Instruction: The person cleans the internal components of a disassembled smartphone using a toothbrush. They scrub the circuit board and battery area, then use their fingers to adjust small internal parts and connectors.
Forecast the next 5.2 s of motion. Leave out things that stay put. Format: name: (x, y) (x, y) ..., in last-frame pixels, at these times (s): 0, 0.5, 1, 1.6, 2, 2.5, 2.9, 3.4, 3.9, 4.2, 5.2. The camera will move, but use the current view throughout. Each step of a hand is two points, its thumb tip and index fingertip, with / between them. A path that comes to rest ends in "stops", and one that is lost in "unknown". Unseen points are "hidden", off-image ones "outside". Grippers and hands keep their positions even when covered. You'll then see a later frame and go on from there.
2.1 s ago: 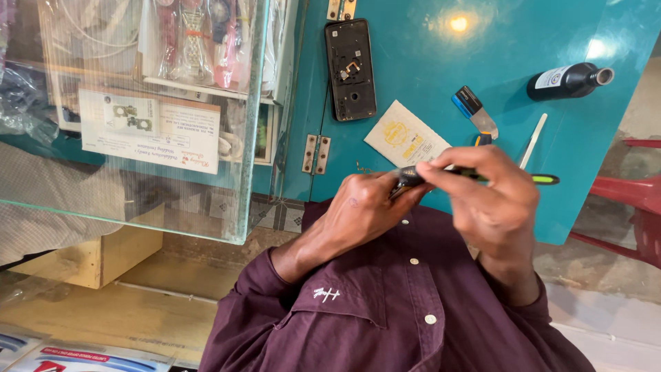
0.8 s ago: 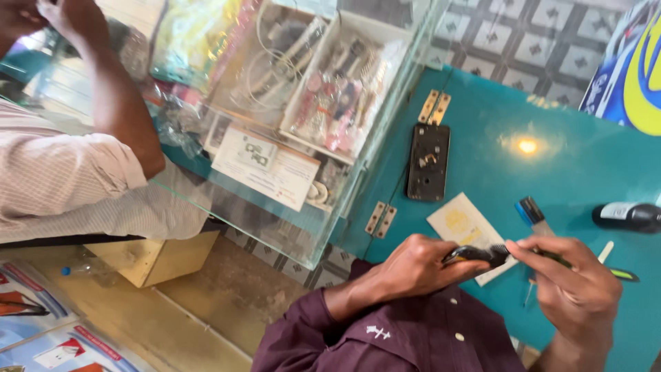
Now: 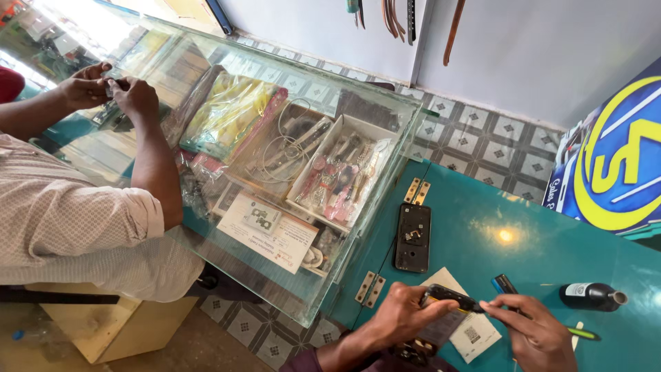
disassembled smartphone with exposed battery: (434, 325) (432, 323) (435, 326) (431, 328) (431, 327) (437, 327) (453, 336) (449, 344) (446, 297) (473, 266) (466, 324)
black and green toothbrush: (532, 316) (527, 303) (523, 295) (511, 301) (509, 297) (519, 302) (542, 310) (544, 325) (551, 330) (526, 321) (538, 315)
left hand: (453, 307)/(444, 304) (450, 308)/(432, 308) (453, 310)/(436, 309) (453, 309)/(436, 309) (453, 310)/(435, 310) (457, 311)/(443, 310) (470, 319)/(460, 317) (469, 329)/(460, 329) (443, 259)/(446, 273) (446, 237)/(462, 247) (469, 308)/(470, 315)
right hand: (508, 314)/(487, 297) (500, 297)/(490, 284) (499, 295)/(483, 282) (490, 306)/(473, 293) (489, 303)/(471, 291) (501, 307)/(486, 297) (516, 317)/(499, 307) (516, 326)/(503, 318) (534, 324)/(526, 306) (500, 318)/(499, 302) (499, 290)/(497, 292)

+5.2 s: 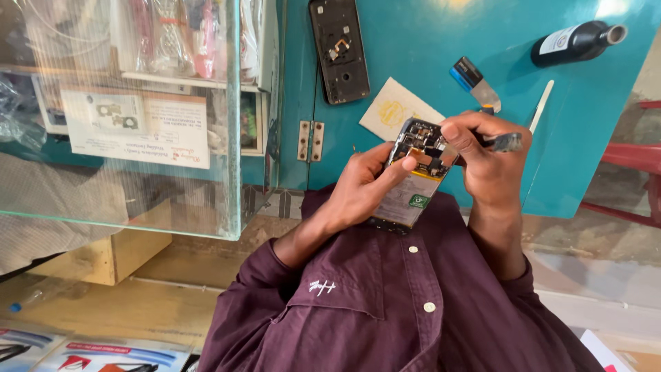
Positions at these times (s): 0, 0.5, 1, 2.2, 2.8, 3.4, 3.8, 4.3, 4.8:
disassembled smartphone with exposed battery: (409, 180) (410, 175) (408, 179) (406, 176) (405, 180) (399, 176) stops
black and green toothbrush: (494, 142) (484, 159) (486, 167) (491, 164) (497, 156) (484, 158) (485, 155) (492, 157) (513, 144)
left hand: (410, 162)/(415, 162) (400, 167)/(405, 159) (397, 172)/(398, 163) (406, 174)/(400, 159) (405, 175)/(399, 161) (402, 167)/(399, 159) (400, 162)/(400, 154) stops
right hand: (444, 125)/(443, 126) (432, 171)/(437, 143) (432, 173)/(423, 159) (448, 173)/(434, 162) (445, 166)/(439, 157) (441, 165)/(434, 157) (443, 164)/(436, 153) (451, 165)/(435, 157) (462, 146)/(459, 144)

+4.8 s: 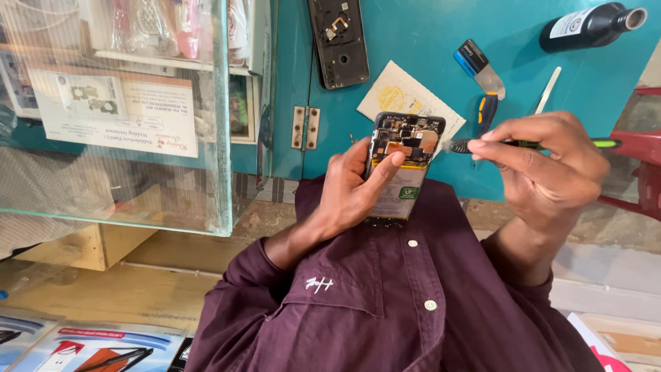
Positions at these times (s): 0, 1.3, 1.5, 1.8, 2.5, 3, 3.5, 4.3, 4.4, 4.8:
disassembled smartphone with exposed battery: (400, 172) (400, 174) (400, 176) (404, 175) (406, 176) (418, 169) (419, 169) (420, 168) (420, 171) (419, 163)
black and green toothbrush: (529, 144) (525, 94) (526, 97) (505, 97) (515, 69) (536, 67) (509, 69) (521, 52) (500, 86) (484, 131)
left hand: (400, 158)/(398, 150) (400, 161)/(399, 154) (399, 162)/(398, 155) (403, 160)/(399, 157) (404, 164)/(394, 166) (413, 169)/(391, 178) (418, 173)/(401, 173) stops
right hand: (472, 144)/(470, 142) (480, 113)/(468, 117) (487, 112)/(467, 119) (457, 134)/(437, 134) (471, 119)/(437, 116) (479, 114)/(450, 115) (466, 123)/(425, 127) (462, 78)/(467, 34) (452, 118)/(456, 58) (432, 147)/(436, 122)

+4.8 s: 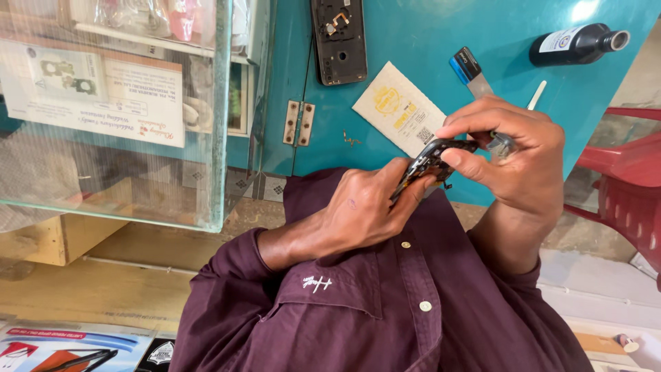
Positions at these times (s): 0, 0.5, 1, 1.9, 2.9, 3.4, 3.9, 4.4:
disassembled smartphone with exposed battery: (429, 168) (427, 170) (420, 176) (407, 163) (395, 177) (398, 209) (388, 179) (395, 188)
black and green toothbrush: (498, 142) (499, 141) (477, 126) (501, 111) (462, 181) (452, 185) (497, 166) (470, 232)
left hand: (427, 182)/(405, 182) (427, 183)/(405, 180) (419, 170)/(393, 179) (409, 149)/(404, 145) (362, 157)/(419, 117) (360, 214)/(373, 191) (369, 181)/(381, 155) (374, 192)/(387, 162)
right hand: (443, 154)/(449, 129) (438, 150)/(448, 131) (428, 139)/(430, 118) (453, 113)/(455, 71) (431, 182)/(417, 172) (421, 191)/(407, 194) (486, 171)/(500, 127) (441, 217)/(452, 206)

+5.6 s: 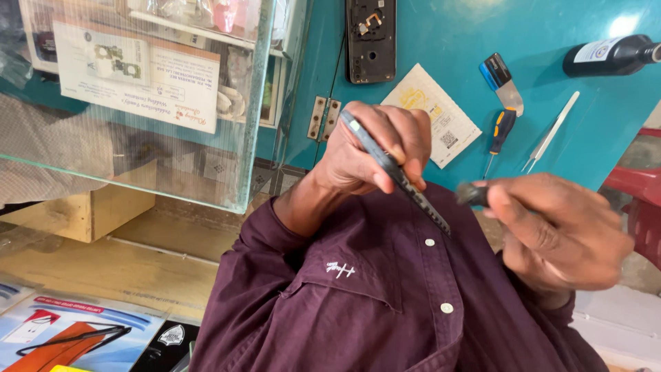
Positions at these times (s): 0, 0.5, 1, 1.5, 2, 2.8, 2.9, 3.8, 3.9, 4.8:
disassembled smartphone with exposed battery: (398, 174) (417, 187) (408, 180) (419, 181) (422, 174) (427, 174) (427, 174) (428, 168) (428, 165) (426, 155)
black and green toothbrush: (516, 202) (497, 156) (488, 169) (494, 158) (516, 187) (509, 188) (510, 188) (516, 179) (513, 177) (502, 172)
left hand: (377, 194)/(392, 163) (403, 184)/(418, 161) (396, 163)/(411, 160) (419, 163)/(433, 153) (434, 155)/(440, 132) (445, 162)/(448, 149) (445, 164)/(448, 148) (450, 176)/(453, 149) (449, 173)/(450, 147) (452, 173)/(441, 146)
right hand: (486, 182)/(484, 182) (453, 232)/(461, 187) (461, 218)/(457, 202) (463, 178)/(467, 164) (456, 205)/(473, 161) (470, 173)/(479, 165) (471, 171)/(481, 166) (483, 168)/(488, 173) (483, 166)/(485, 172) (478, 164)/(468, 164)

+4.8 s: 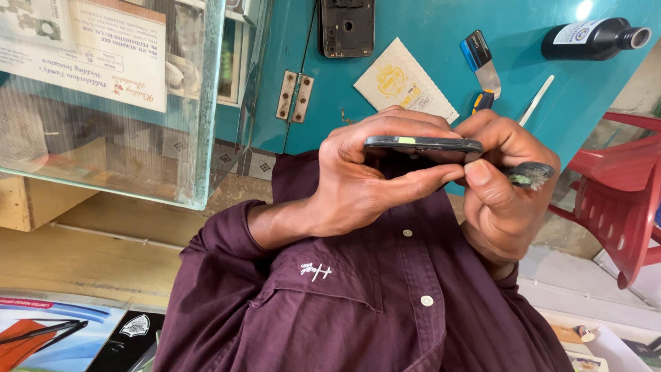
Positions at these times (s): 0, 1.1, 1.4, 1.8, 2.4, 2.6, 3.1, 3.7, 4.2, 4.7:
disassembled smartphone with exposed battery: (421, 153) (415, 148) (418, 152) (418, 150) (415, 151) (415, 151) (414, 147) (390, 172) (344, 162) (377, 210)
black and green toothbrush: (502, 175) (497, 165) (505, 172) (496, 171) (496, 170) (497, 170) (495, 168) (498, 165) (481, 165) (483, 168)
left hand: (451, 175)/(442, 146) (441, 157)/(437, 134) (440, 165)/(438, 135) (445, 171)/(437, 142) (449, 173)/(440, 129) (450, 173)/(440, 129) (448, 171)/(437, 129) (398, 134)/(417, 135) (405, 74)/(422, 119) (433, 163)/(443, 136)
right hand: (479, 166)/(464, 162) (472, 157)/(470, 166) (472, 172)/(473, 159) (470, 167)/(467, 151) (469, 168)/(468, 163) (467, 168)/(469, 164) (466, 164)/(468, 164) (487, 145)/(470, 138) (459, 135)/(442, 152) (457, 151)/(448, 168)

